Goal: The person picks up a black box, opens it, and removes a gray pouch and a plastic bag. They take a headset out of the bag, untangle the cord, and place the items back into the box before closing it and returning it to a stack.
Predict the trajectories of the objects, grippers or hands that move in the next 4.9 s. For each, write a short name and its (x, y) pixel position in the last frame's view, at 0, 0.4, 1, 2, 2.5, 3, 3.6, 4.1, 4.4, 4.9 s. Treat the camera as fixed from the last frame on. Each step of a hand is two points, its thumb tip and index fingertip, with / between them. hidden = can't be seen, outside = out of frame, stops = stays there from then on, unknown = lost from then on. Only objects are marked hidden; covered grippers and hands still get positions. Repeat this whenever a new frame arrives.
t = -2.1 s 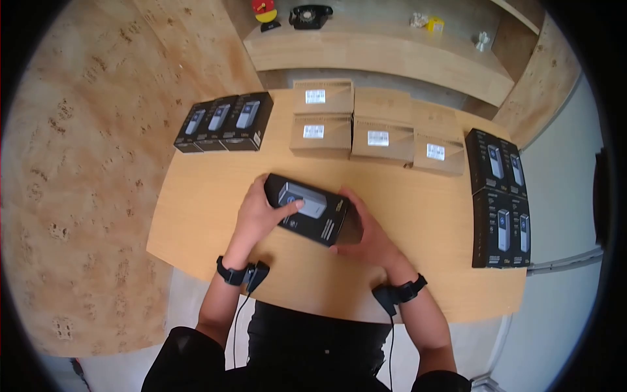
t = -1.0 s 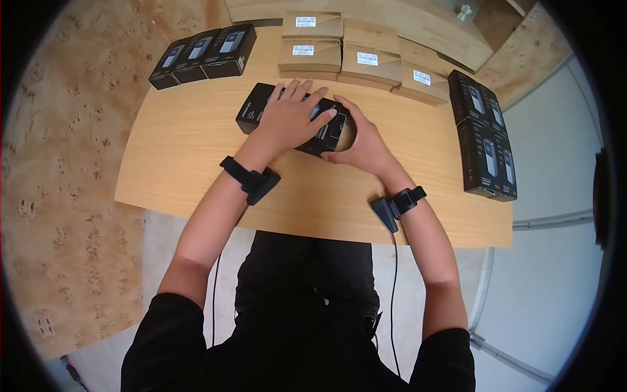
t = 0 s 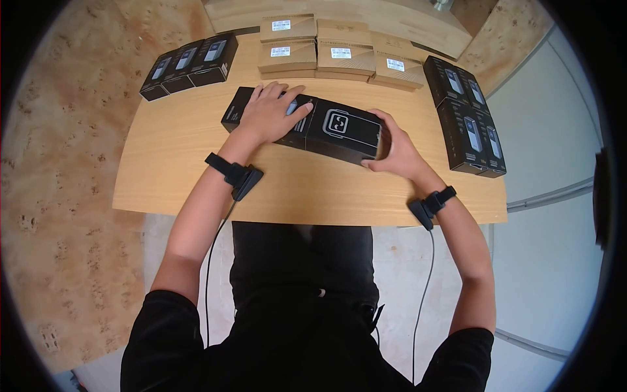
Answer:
black printed box sleeve: (268, 118) (222, 130) (176, 123) (189, 109) stops
black flip-lid box with smiley drawing: (341, 130) (363, 128) (314, 124) (315, 117) (315, 118) (312, 118) (311, 117) (312, 118) stops
left hand: (307, 107)/(299, 88) (244, 134)/(244, 110) (200, 135)/(181, 109) (282, 104)/(286, 113) (281, 105)/(284, 116) (285, 108)/(286, 114) (281, 103)/(286, 107) (274, 101)/(283, 114) (282, 107)/(294, 105) (286, 113)/(295, 106)
right hand: (366, 164)/(369, 113) (373, 172)/(398, 130) (334, 128)/(345, 110) (351, 131)/(346, 121) (357, 132)/(344, 119) (354, 133)/(342, 119) (357, 131)/(341, 116) (360, 122)/(342, 112) (356, 148)/(339, 118) (344, 143)/(349, 134)

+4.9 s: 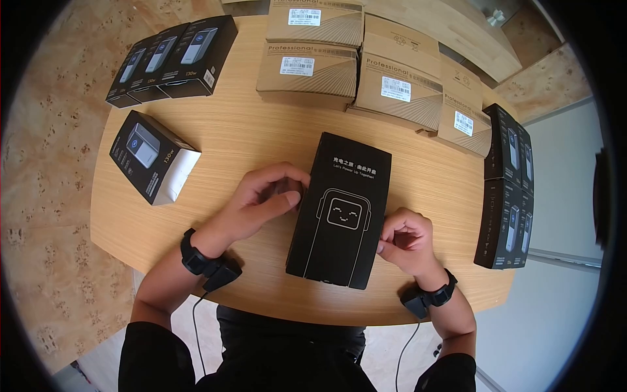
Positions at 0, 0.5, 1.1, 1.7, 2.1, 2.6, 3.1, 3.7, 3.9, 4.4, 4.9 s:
black flip-lid box with smiley drawing: (340, 211) (339, 207) (342, 208) (342, 208) (340, 209) (341, 209) (339, 211) (333, 210) (338, 209) (353, 206) (354, 208)
left hand: (295, 197)/(311, 184) (300, 200)/(314, 189) (315, 247)/(340, 220) (316, 242)/(337, 214) (316, 236)/(333, 214) (314, 235)/(333, 214) (313, 234)/(330, 210) (263, 191)/(284, 199) (267, 169)/(280, 196) (287, 176)/(281, 199) (310, 184)/(292, 192)
right hand: (370, 246)/(380, 238) (380, 238)/(388, 178) (375, 237)/(364, 201) (368, 243)/(356, 214) (365, 245)/(350, 210) (367, 240)/(350, 216) (375, 238)/(355, 218) (402, 235)/(394, 224) (413, 217)/(399, 219) (398, 201)/(398, 204) (403, 195)/(400, 197)

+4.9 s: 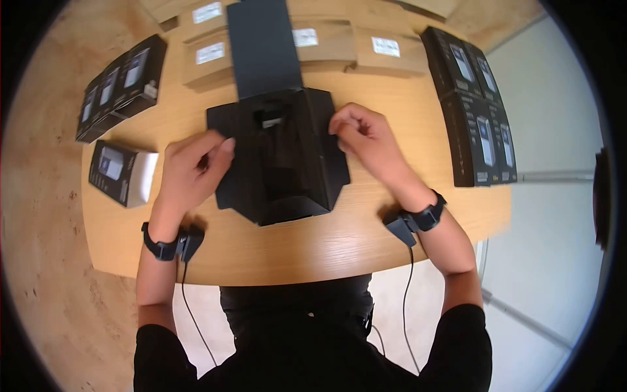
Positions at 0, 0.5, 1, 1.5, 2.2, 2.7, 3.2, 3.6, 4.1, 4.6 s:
gray drawstring pouch: (278, 160) (278, 160) (280, 158) (283, 157) (297, 117) (312, 81) (283, 47) (289, 64) (305, 56) (326, 78)
left hand: (231, 142)/(220, 154) outside/(153, 3) outside/(161, 28) outside/(120, 42) (258, 70)/(237, 61) (273, 102)/(273, 33) (238, 57)/(234, 1) (239, 93)/outside (198, 81)/(217, 39) (223, 47)/(207, 45)
right hand: (336, 129)/(333, 132) (244, 78)/(247, 74) (186, 223)/(207, 182) (272, 134)/(288, 117) (276, 138)/(269, 119) (315, 43)/(331, 46) (269, 82)/(263, 18) (298, 80)/(286, 29) outside (314, 40)/(323, 7)

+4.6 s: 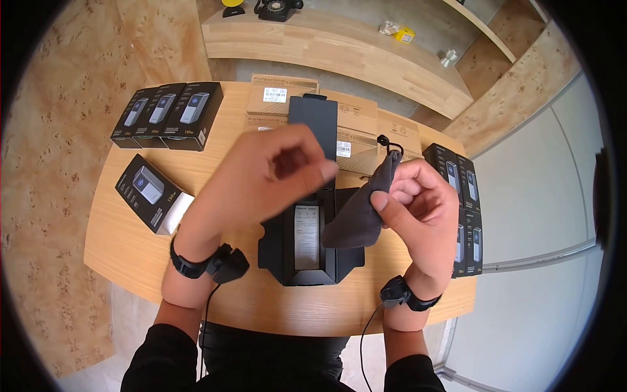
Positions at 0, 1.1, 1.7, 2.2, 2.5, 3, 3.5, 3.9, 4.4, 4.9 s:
gray drawstring pouch: (364, 208) (344, 201) (376, 209) hidden hidden hidden hidden (380, 203) (375, 172) (377, 169)
left hand: (323, 180)/(312, 171) (327, 183)/(303, 189) (370, 228)/(350, 225) (371, 228)/(351, 225) (368, 228)/(349, 225) (343, 228)/(331, 223) (354, 236)/(334, 232) (332, 165)/(319, 115) (336, 150)/(339, 132) (312, 126)/(314, 118)
right hand: (373, 200)/(384, 182) (395, 185)/(400, 176) (353, 233)/(357, 233) (338, 228)/(341, 225) (332, 230)/(335, 228) (317, 224)/(319, 224) (326, 231)/(325, 233) (377, 222)/(375, 187) (390, 208)/(408, 168) (415, 194)/(435, 160)

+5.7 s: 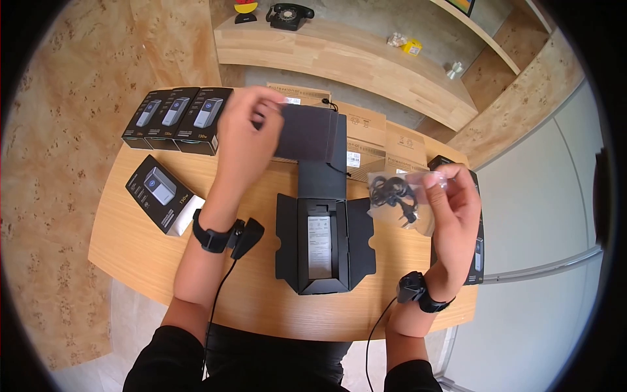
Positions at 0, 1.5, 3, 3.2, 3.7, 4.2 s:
clear plastic bag: (402, 200) (359, 190) (365, 204) (359, 212) (357, 213) (362, 206)
coiled black headset cord: (394, 197) (338, 192) hidden hidden hidden hidden
left hand: (282, 117)/(279, 93) (361, 185)/(353, 198) (366, 201)/(347, 214) (375, 199)/(343, 216) (377, 204)/(341, 212) (374, 226)/(347, 219)
right hand: (430, 175)/(432, 179) (369, 194)/(377, 193) (371, 203)/(373, 202) (364, 205)/(366, 203) (361, 209)/(362, 202) (368, 211)/(368, 206)

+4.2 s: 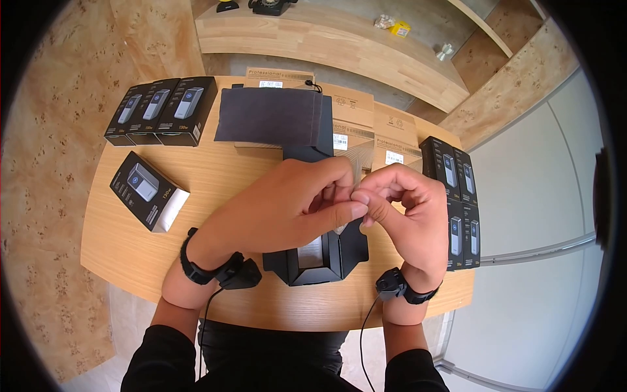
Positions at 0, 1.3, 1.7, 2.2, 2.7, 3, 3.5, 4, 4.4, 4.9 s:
clear plastic bag: (349, 191) (352, 172) (352, 172) (352, 171) (349, 171) (348, 168) (347, 172) (356, 187) (364, 170) (359, 170)
left hand: (362, 213)/(333, 206) (336, 190)/(319, 191) (334, 188)/(321, 189) (333, 187)/(322, 188) (324, 172)/(311, 176) (321, 169)/(305, 171) (331, 173)/(319, 178) (357, 196)/(347, 185) (322, 132)/(330, 140) (317, 130)/(320, 136)
right hand: (356, 196)/(356, 191) (348, 188)/(358, 189) (350, 187)/(359, 189) (351, 187)/(360, 189) (358, 184)/(368, 186) (364, 184)/(374, 187) (354, 185)/(354, 174) (351, 185)/(352, 169) (374, 171)/(380, 156) (370, 173)/(375, 159)

